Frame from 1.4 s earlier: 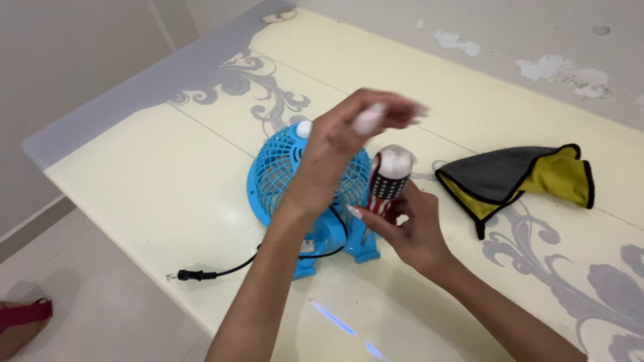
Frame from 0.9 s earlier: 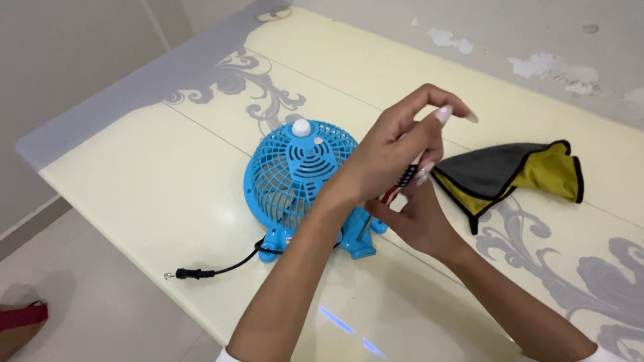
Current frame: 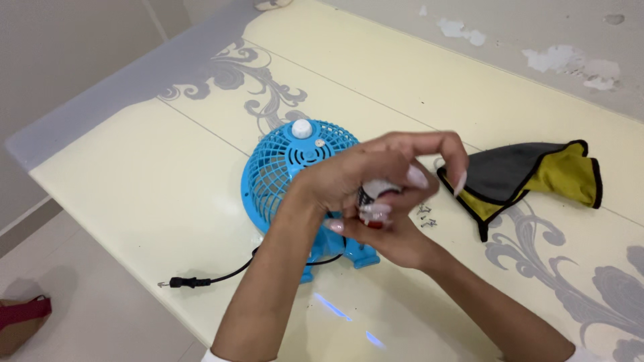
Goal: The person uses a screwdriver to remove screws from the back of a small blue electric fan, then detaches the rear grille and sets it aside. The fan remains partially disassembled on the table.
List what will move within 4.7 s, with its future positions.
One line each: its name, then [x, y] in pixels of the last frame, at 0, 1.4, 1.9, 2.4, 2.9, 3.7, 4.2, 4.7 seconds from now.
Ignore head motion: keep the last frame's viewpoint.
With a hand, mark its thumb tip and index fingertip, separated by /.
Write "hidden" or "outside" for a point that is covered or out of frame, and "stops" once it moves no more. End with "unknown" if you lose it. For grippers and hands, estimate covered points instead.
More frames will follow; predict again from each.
screwdriver with American flag handle: [376, 206] [392, 201] [379, 213] [389, 195] [383, 195] [379, 193] [392, 206] [380, 200]
left hand: [419, 178]/[440, 193] [444, 132]/[469, 107] [463, 128]/[492, 100] [440, 166]/[408, 155] [407, 158]/[421, 156] [394, 165]/[397, 146] [413, 186]/[422, 168] [416, 188]/[418, 170]
right hand: [337, 229]/[349, 223] [365, 215]/[369, 212] [384, 214]/[374, 203] [364, 204]/[387, 170] [371, 213]/[373, 167] [369, 209]/[362, 195] [372, 219]/[372, 201] [369, 220]/[371, 192]

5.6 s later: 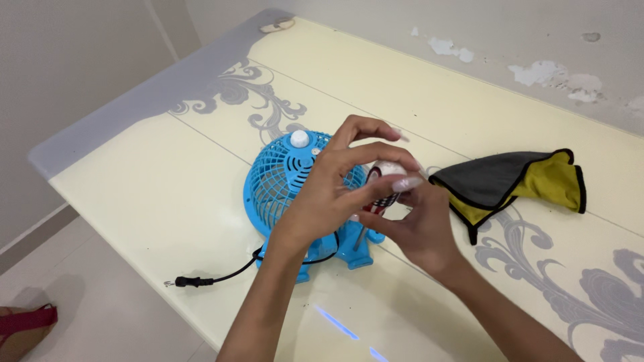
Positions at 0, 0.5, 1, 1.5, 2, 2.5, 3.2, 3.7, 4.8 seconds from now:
screwdriver with American flag handle: [377, 202] [377, 202] [380, 194] [369, 196] [365, 194] [366, 193] [366, 186] [373, 197] [369, 188]
left hand: [400, 184]/[411, 168] [391, 179]/[398, 157] [405, 188]/[399, 157] [391, 182]/[390, 162] [401, 183]/[395, 167] [398, 177]/[388, 156] [401, 172]/[389, 156] [386, 179]/[389, 154] [397, 163]/[389, 148]
right hand: [359, 215]/[371, 189] [373, 214]/[368, 181] [361, 204]/[383, 174] [375, 208]/[365, 169] [376, 212]/[360, 180] [354, 203]/[372, 161] [358, 191]/[389, 162] [375, 205]/[364, 173] [354, 199]/[367, 156]

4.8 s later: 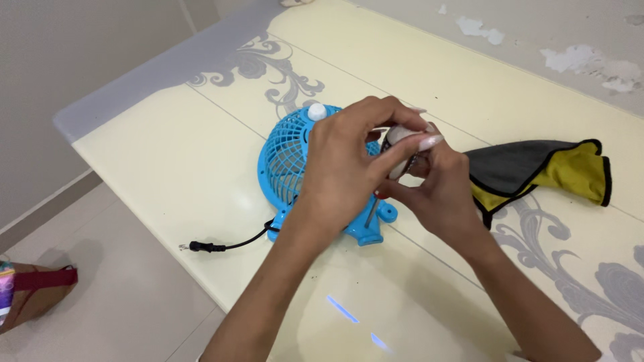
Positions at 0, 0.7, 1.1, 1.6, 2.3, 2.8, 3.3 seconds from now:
screwdriver with American flag handle: [392, 169] [392, 178] [393, 177] [396, 179] [399, 174] [396, 181] [396, 179]
left hand: [428, 141]/[419, 126] [424, 164]/[418, 141] [416, 156]/[423, 133] [431, 159]/[422, 136] [444, 163]/[421, 136] [412, 161]/[425, 144] [422, 161]/[431, 133]
right hand: [374, 180]/[391, 136] [377, 197]/[382, 171] [383, 200]/[379, 179] [375, 193]/[387, 176] [379, 196]/[388, 173] [383, 206]/[379, 185] [371, 198]/[385, 177]

